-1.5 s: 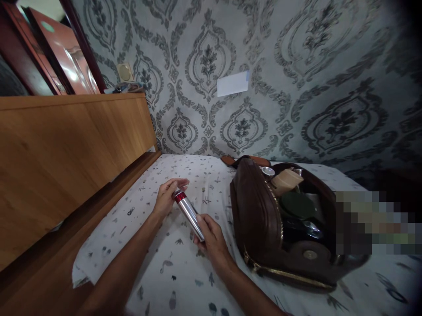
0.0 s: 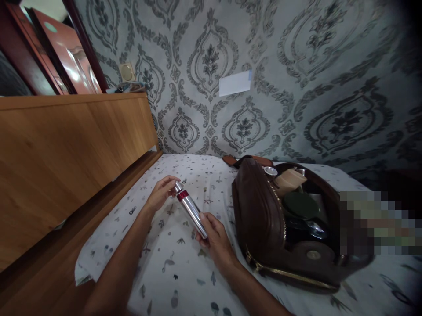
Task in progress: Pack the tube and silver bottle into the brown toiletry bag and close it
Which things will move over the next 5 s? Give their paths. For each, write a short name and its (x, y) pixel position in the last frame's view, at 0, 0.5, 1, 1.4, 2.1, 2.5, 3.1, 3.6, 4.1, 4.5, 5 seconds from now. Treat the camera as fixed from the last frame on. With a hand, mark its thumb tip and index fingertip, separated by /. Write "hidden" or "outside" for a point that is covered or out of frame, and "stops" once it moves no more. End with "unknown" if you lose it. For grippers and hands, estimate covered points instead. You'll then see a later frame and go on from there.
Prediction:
silver bottle with red band: (191, 211) (191, 211) (191, 211) (191, 211) (191, 211) (190, 212) (190, 212) (193, 211) (204, 218) (206, 217) (205, 215)
left hand: (177, 181)/(180, 182) (178, 185)/(179, 180) (178, 184)/(179, 181) (177, 184)/(179, 176) (177, 186)/(180, 181) (178, 182)/(180, 184) (178, 185)/(183, 182) (180, 178)/(182, 180) (191, 180)/(196, 184) (187, 180)/(196, 185) (186, 181)/(192, 183)
right hand: (200, 212)/(197, 222) (200, 212)/(197, 223) (200, 212)/(197, 223) (200, 213)/(197, 224) (200, 213)/(197, 224) (199, 213)/(197, 222) (199, 213)/(198, 223) (202, 213)/(199, 222) (215, 220)/(209, 225) (217, 221)/(214, 228) (217, 220)/(213, 227)

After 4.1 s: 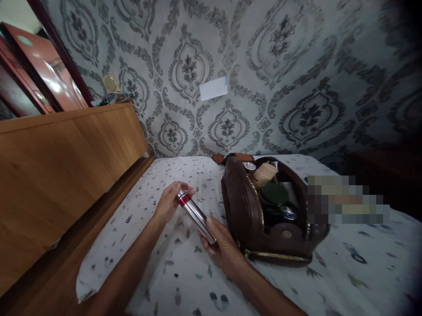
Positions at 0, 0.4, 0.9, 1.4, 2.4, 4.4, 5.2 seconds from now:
silver bottle with red band: (196, 217) (198, 215) (197, 214) (196, 216) (197, 215) (278, 197) (272, 190)
left hand: (181, 183)/(187, 186) (178, 184)/(187, 187) (177, 185)/(183, 186) (182, 189)/(184, 196) (179, 193)/(183, 191) (289, 155)/(273, 156) (264, 157)/(261, 157)

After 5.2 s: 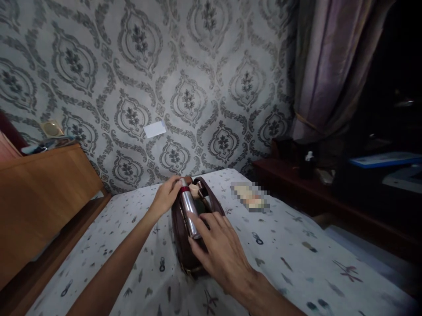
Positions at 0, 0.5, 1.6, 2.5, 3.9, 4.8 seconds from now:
silver bottle with red band: (189, 206) (188, 210) (193, 194) (185, 206) (211, 192) (201, 192)
brown leather toiletry bag: (191, 235) (195, 226) (198, 231) (196, 233) (199, 229) (199, 229)
left hand: (181, 181)/(184, 180) (174, 186)/(178, 185) (170, 203)/(179, 198) (167, 210)/(178, 202) (190, 194)/(198, 185) (183, 194)/(189, 192)
right hand: (195, 234)/(188, 214) (196, 231)/(190, 211) (191, 194)/(191, 199) (180, 207)/(184, 207) (209, 189)/(209, 189) (191, 188)/(198, 190)

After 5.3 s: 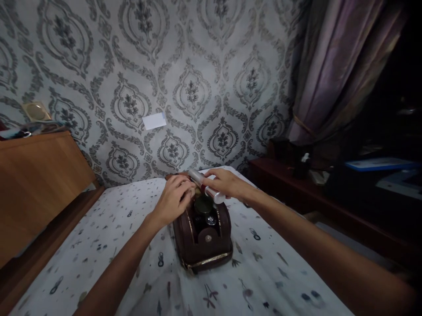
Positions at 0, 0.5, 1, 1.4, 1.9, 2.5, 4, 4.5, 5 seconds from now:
silver bottle with red band: (206, 186) (207, 189) (209, 182) (201, 189) (193, 210) (187, 207) (195, 206) stops
left hand: (191, 192)/(198, 190) (190, 193)/(198, 193) (186, 187)/(191, 180) (184, 187)/(191, 179) (177, 186)/(179, 187) (177, 186)/(180, 187) (178, 186)/(177, 179) (184, 187)/(182, 179) (178, 185)/(182, 179)
right hand: (202, 182)/(202, 184) (202, 182)/(202, 184) (206, 174)/(206, 175) (199, 183)/(198, 183) (190, 205)/(191, 205) (195, 232)/(188, 212) (212, 177)/(201, 174) (200, 185)/(200, 175) unknown

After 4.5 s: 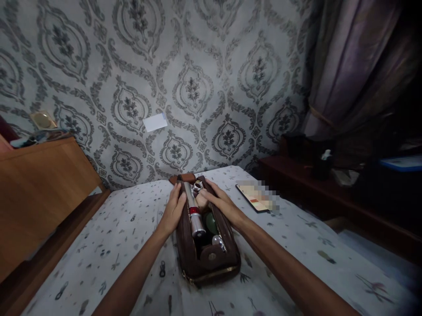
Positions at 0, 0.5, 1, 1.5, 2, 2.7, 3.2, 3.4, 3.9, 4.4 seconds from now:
left hand: (184, 192)/(182, 183) (178, 189)/(182, 183) (172, 182)/(175, 182) (186, 170)/(187, 173) (189, 168)/(187, 168) (186, 172)/(189, 171) (184, 187)/(189, 178) (183, 192)/(190, 184) (187, 206)/(189, 195) (202, 232)/(192, 204)

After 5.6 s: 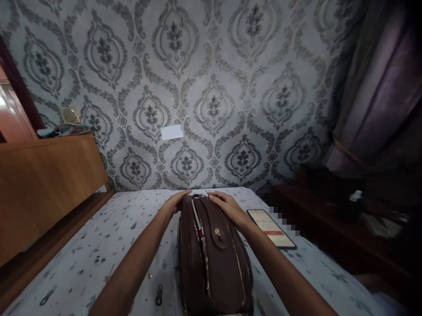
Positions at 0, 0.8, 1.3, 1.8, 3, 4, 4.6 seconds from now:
brown leather toiletry bag: (214, 255) (212, 255) (212, 256) (212, 258) (211, 261) (212, 264) (214, 266)
right hand: (209, 195)/(204, 194) (209, 200)/(204, 197) (209, 201)/(204, 197) (211, 206)/(205, 199) (210, 239)/(214, 213) stops

